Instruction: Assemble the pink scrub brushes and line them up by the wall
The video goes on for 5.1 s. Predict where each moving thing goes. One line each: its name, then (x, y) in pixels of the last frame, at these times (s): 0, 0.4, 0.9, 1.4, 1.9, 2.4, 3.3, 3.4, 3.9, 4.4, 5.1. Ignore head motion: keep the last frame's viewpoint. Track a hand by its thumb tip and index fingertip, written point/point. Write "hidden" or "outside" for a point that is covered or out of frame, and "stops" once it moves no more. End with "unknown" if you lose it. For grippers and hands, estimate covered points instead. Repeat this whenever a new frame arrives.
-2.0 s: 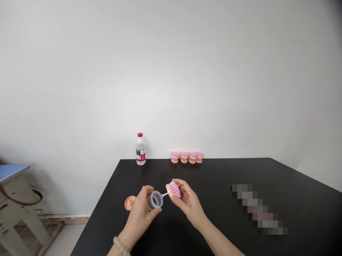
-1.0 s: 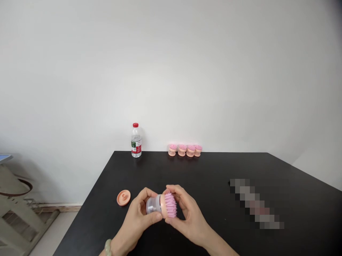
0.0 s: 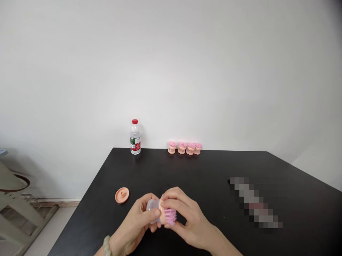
pink bristle brush head: (168, 214) (167, 203) (170, 208) (166, 202) (165, 202) (120, 170) (130, 185) (138, 189) (139, 191) (140, 191) (143, 194)
clear plastic brush body: (153, 211) (153, 203) (157, 212) (154, 207) (154, 208) (116, 183) (141, 189) (148, 195) (149, 194) (149, 193) (154, 196)
peach round end cap: (122, 195) (122, 195) (122, 195) (122, 195) (122, 195) (122, 195) (151, 193) (155, 196) (155, 195) (156, 194) (160, 198)
left hand: (164, 209)/(161, 209) (163, 213)/(159, 197) (167, 220)/(164, 206) (165, 215)/(157, 199) (163, 213)/(159, 203) (125, 177)/(118, 166) (140, 188)/(134, 176) (147, 194)/(142, 182) (150, 196)/(146, 186) (148, 191)/(150, 189) (156, 204)/(145, 188)
right hand: (165, 220)/(160, 209) (159, 232)/(163, 190) (163, 203)/(164, 201) (164, 205)/(164, 187) (164, 210)/(164, 191) (162, 192)/(164, 182) (152, 203)/(149, 184) (156, 206)/(153, 184) (156, 205)/(157, 184) (158, 200)/(154, 190) (160, 187)/(156, 195)

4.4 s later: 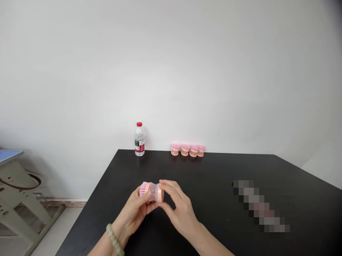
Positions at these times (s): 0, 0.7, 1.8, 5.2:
pink bristle brush head: (145, 190) (147, 192) (150, 194) (166, 146)
clear plastic brush body: (154, 192) (158, 195) (163, 197) (166, 150)
peach round end cap: (160, 193) (164, 197) (168, 197) (166, 153)
pink bristle brush head: (201, 149) (201, 149) (201, 149) (192, 158)
clear plastic brush body: (201, 153) (201, 153) (201, 153) (189, 162)
peach round end cap: (200, 155) (200, 155) (200, 155) (186, 164)
left hand: (153, 190)/(154, 188) (160, 202)/(150, 187) (163, 204)/(156, 186) unknown
right hand: (162, 198)/(158, 188) (164, 187)/(160, 194) (166, 180)/(160, 206) (190, 161)/(192, 158)

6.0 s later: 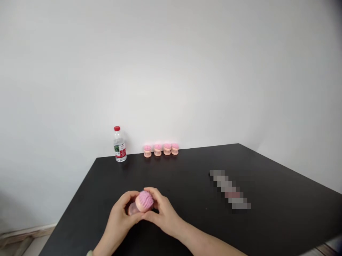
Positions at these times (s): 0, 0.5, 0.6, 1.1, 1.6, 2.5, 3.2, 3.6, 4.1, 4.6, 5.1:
pink bristle brush head: (144, 201) (147, 205) (147, 207) (147, 209) (149, 207) (146, 225) (184, 169) (182, 167) (178, 167) stops
clear plastic brush body: (135, 208) (138, 211) (139, 212) (137, 214) (139, 214) (138, 236) (136, 217) (136, 208) (137, 203) (140, 208) (139, 205)
peach round end cap: (131, 210) hidden hidden hidden hidden (130, 245) (139, 230) (140, 218) (145, 203) stops
left hand: (146, 209)/(142, 197) (146, 213)/(142, 207) (145, 212)/(142, 210) (147, 219)/(140, 212) (148, 215)/(142, 210) (142, 230)/(146, 231) (136, 231)/(141, 211) (137, 211)/(140, 204) (142, 209)/(138, 195) (147, 218)/(139, 205) (146, 214)/(139, 203)
right hand: (141, 218)/(142, 192) (146, 218)/(145, 205) (145, 219)/(145, 206) (143, 230)/(143, 194) (146, 225)/(144, 198) (145, 249)/(140, 222) (181, 171)/(183, 164) (180, 171)/(182, 161) (150, 205)/(149, 186) (144, 209)/(142, 202) (144, 235)/(144, 190)

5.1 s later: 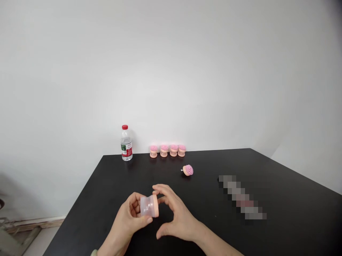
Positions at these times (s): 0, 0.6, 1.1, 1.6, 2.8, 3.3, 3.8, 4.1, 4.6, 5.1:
clear plastic brush body: (147, 206) (145, 201) (146, 202) (157, 203) (171, 171) stops
peach round end cap: (156, 206) (173, 180) (176, 172) (180, 173) stops
pink bristle brush head: (182, 148) (182, 148) (182, 148) (182, 148) (182, 148) (179, 149) (176, 149) (152, 194) (157, 204) (158, 206)
clear plastic brush body: (182, 152) (182, 152) (182, 152) (182, 152) (182, 152) (177, 153) (171, 153) (144, 204) (148, 211) (148, 211)
peach round end cap: (181, 154) (181, 154) (181, 154) (181, 154) (181, 154) (176, 155) (169, 155) (140, 208) (144, 215) (143, 215)
left hand: (155, 217)/(147, 205) (150, 199)/(146, 203) (150, 203)/(146, 201) (157, 207)/(159, 191) (160, 200)/(154, 180) unknown
right hand: (153, 239)/(152, 192) (176, 185)/(173, 178) (179, 176)/(178, 174) (192, 171)/(189, 167) (190, 157)/(191, 150) unknown

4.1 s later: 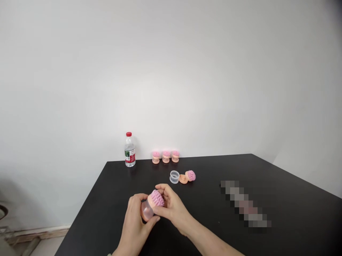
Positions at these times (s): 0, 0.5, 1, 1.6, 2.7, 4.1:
pink bristle brush head: (156, 199) (162, 209) (162, 211) (162, 209) (164, 213) (152, 180)
clear plastic brush body: (149, 209) (152, 216) (152, 217) (152, 216) (154, 219) (135, 196)
peach round end cap: (145, 213) (149, 220) (148, 220) (148, 220) (148, 221) (140, 202)
left hand: (155, 212)/(149, 200) (157, 218)/(153, 214) (155, 220)/(153, 214) (155, 218)/(153, 214) (162, 229)/(153, 219) (143, 198)/(138, 191)
right hand: (153, 211)/(155, 189) (158, 223)/(157, 208) (159, 225)/(157, 203) (158, 226)/(156, 201) (160, 230)/(157, 209) (151, 190)/(152, 176)

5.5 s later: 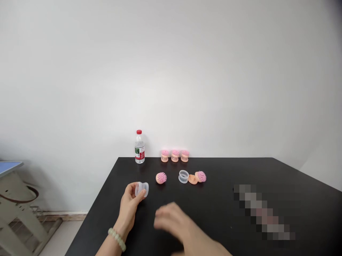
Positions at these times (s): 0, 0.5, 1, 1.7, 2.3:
clear plastic brush body: (142, 190) (142, 191) (132, 187) (156, 191) (155, 184)
left hand: (147, 187)/(143, 186) (147, 192)/(142, 182) (136, 187)/(129, 178) (154, 197)/(157, 186) (155, 191)/(148, 178)

